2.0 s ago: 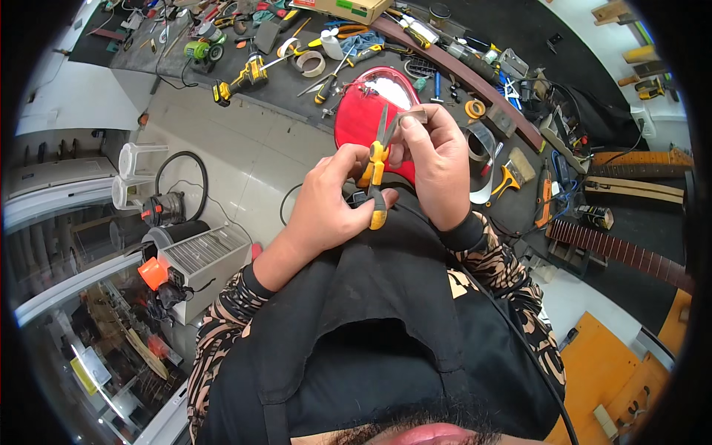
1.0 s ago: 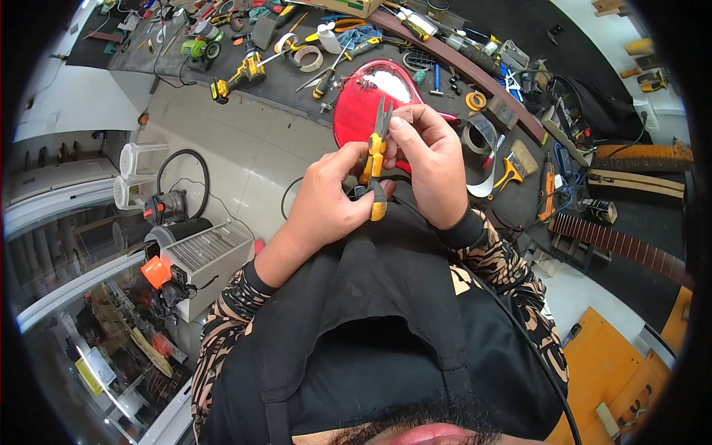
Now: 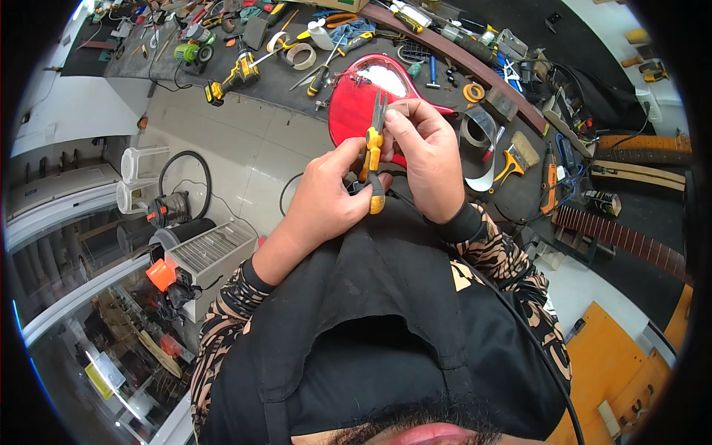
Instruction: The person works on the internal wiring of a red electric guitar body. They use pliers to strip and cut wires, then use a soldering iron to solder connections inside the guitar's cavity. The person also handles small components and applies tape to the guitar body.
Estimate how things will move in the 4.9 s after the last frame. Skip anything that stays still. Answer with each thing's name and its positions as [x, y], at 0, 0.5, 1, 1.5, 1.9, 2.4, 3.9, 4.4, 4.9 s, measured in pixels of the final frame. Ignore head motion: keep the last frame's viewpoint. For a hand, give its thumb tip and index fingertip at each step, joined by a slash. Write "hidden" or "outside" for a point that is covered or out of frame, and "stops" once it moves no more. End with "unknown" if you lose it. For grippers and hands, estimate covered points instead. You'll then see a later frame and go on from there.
yellow and gray scissors: [374, 145] [374, 142] [374, 141] [376, 140] [375, 140] [373, 142] [368, 149] [361, 147] [285, 98]
small piece of foil tape: [389, 107] [391, 105] [392, 104] [395, 103] [394, 102] [394, 103] [398, 110] [398, 111] [413, 102]
left hand: [386, 181]/[377, 151] [386, 177]/[378, 148] [379, 176]/[372, 142] [380, 176]/[372, 145] [379, 175]/[372, 141] [372, 174]/[369, 142] [365, 184]/[363, 152] [359, 182]/[356, 153] [284, 115]/[278, 105]
right hand: [388, 112]/[383, 114] [390, 109]/[386, 112] [391, 108]/[389, 113] [396, 108]/[390, 110] [395, 106]/[391, 109] [393, 107]/[389, 110] [394, 116]/[391, 121] [393, 118]/[393, 124] [409, 107]/[420, 110]

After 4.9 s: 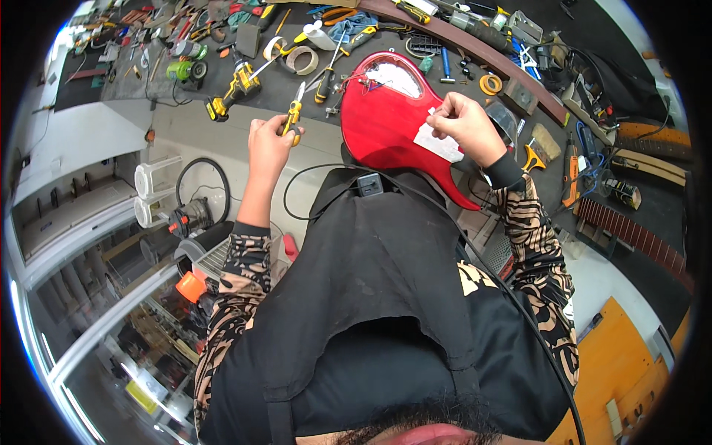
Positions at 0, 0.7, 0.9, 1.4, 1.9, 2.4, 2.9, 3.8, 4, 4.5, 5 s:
yellow and gray scissors: [294, 112] [299, 91] stops
small piece of foil tape: [433, 111] [429, 108] [421, 93] [423, 103] hidden hidden hidden hidden hidden [407, 94] [389, 135]
left hand: [296, 132]/[288, 121] [319, 88]/[322, 81] [414, 84]/[420, 75] [416, 96]/[417, 95] [412, 92]/[406, 94] [409, 97]/[404, 98] [409, 98]/[407, 101] [410, 102]/[404, 101] [413, 95]/[407, 96] [400, 90]/[397, 89] [375, 129]/[379, 127]
right hand: [429, 118]/[441, 119] [433, 112]/[437, 115] [432, 106]/[435, 110] [435, 109]/[434, 111] [444, 101]/[446, 99] [439, 105]/[443, 102] [441, 107]/[444, 103] [439, 108]/[443, 103] [439, 108]/[444, 103] [411, 95]/[413, 96] [400, 137]/[393, 136]

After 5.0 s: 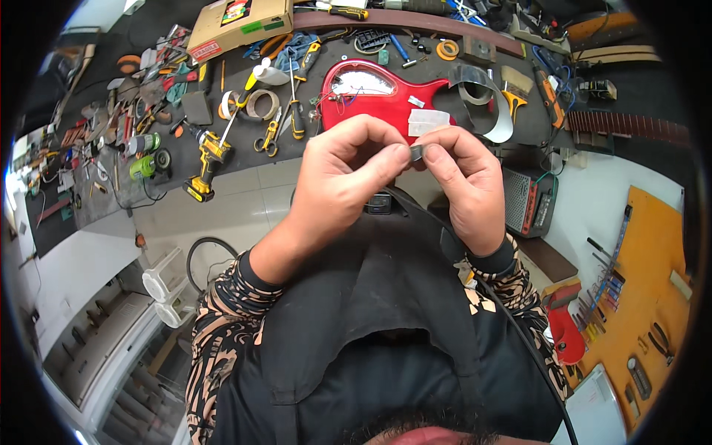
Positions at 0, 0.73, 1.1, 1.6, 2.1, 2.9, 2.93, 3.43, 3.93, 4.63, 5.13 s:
small piece of foil tape: [415, 152] [494, 246] [526, 264] [521, 271] [515, 280] [510, 276] [511, 277] [511, 280] [511, 271] [514, 267] [509, 277]
left hand: [402, 153]/[402, 148] [482, 248]/[487, 244] [512, 269]/[529, 275] [508, 277]/[523, 278] [504, 288]/[512, 293] [500, 283]/[507, 286] [500, 283]/[508, 287] [498, 282]/[507, 288] [500, 279]/[506, 280] [504, 275]/[509, 274] [498, 290]/[514, 273]
right hand: [427, 150]/[416, 151] [494, 245]/[507, 235] [519, 253]/[544, 259] [516, 258]/[540, 268] [509, 266]/[533, 277] [509, 266]/[525, 269] [509, 267]/[525, 270] [504, 275]/[522, 275] [505, 261]/[528, 272] [508, 257]/[530, 273] [505, 273]/[520, 277]

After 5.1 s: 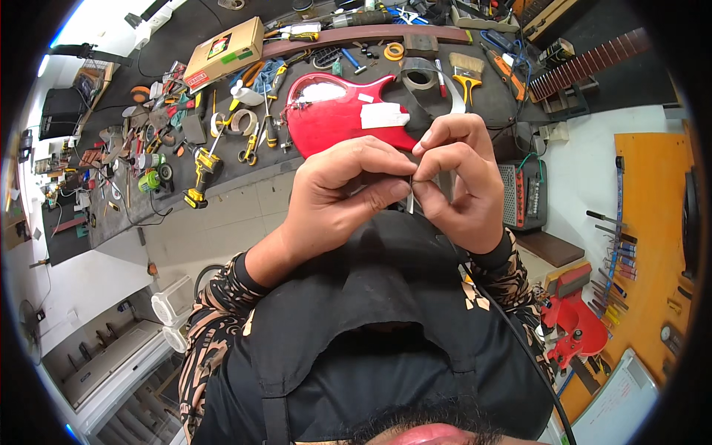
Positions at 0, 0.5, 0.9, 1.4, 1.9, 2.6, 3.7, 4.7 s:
small piece of foil tape: [411, 179] [398, 175] [394, 162] [391, 146] [381, 140] [358, 102] [345, 94] hidden
white tape backing scrap: hidden hidden hidden [383, 154] [369, 149] hidden [309, 78] [309, 78]
left hand: [402, 196]/[410, 169] [387, 174]/[389, 166] [381, 163]/[374, 158] [374, 154]/[380, 142] [357, 144]/[354, 139] [278, 67]/[280, 63] [339, 88]/[333, 83] [332, 92]/[331, 89]
right hand: [413, 183]/[419, 173] [423, 175]/[432, 165] [409, 162]/[425, 153] [394, 148]/[414, 138] [390, 136]/[393, 132] [364, 97]/[362, 101] [352, 95]/[356, 95] [367, 98]/[367, 86]

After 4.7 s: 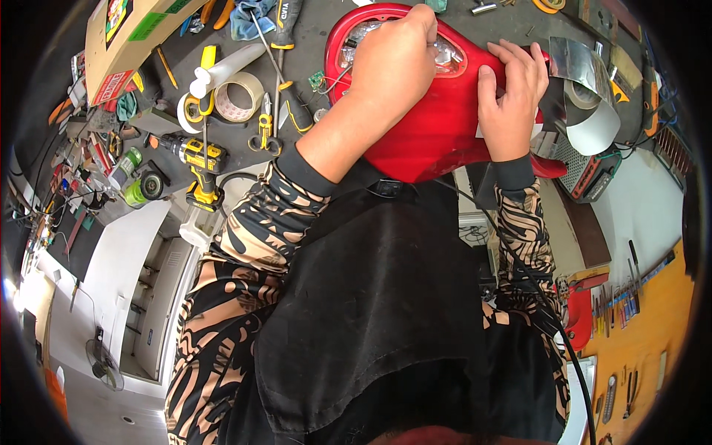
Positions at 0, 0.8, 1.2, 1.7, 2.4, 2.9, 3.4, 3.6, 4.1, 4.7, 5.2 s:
left hand: [422, 42]/[421, 38] [434, 54]/[425, 42] stops
right hand: [487, 68]/[491, 47] [487, 71]/[491, 50] [487, 71]/[492, 48] [489, 73]/[494, 48] [495, 83]/[484, 54] [495, 81]/[484, 53] [496, 81]/[484, 51] [495, 80]/[484, 50] stops

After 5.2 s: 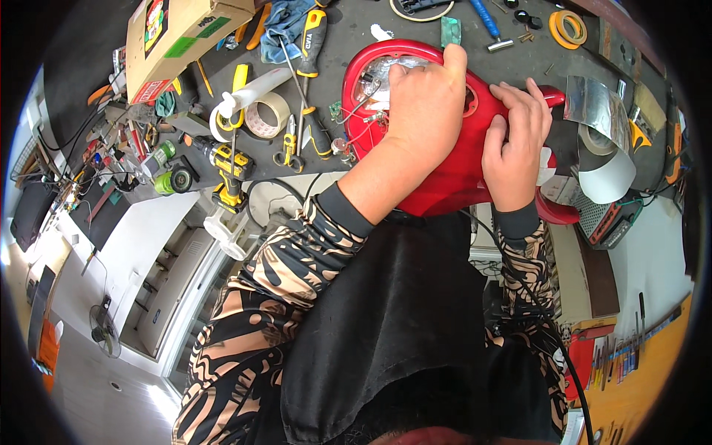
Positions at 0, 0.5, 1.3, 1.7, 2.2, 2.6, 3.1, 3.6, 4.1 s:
left hand: [450, 90]/[448, 69] [447, 87]/[447, 69] [424, 103]/[433, 95] [416, 107]/[434, 98] [473, 80]/[491, 61] [470, 84]/[495, 56] [468, 75]/[486, 49] [445, 94]/[457, 96] [433, 92]/[451, 103]

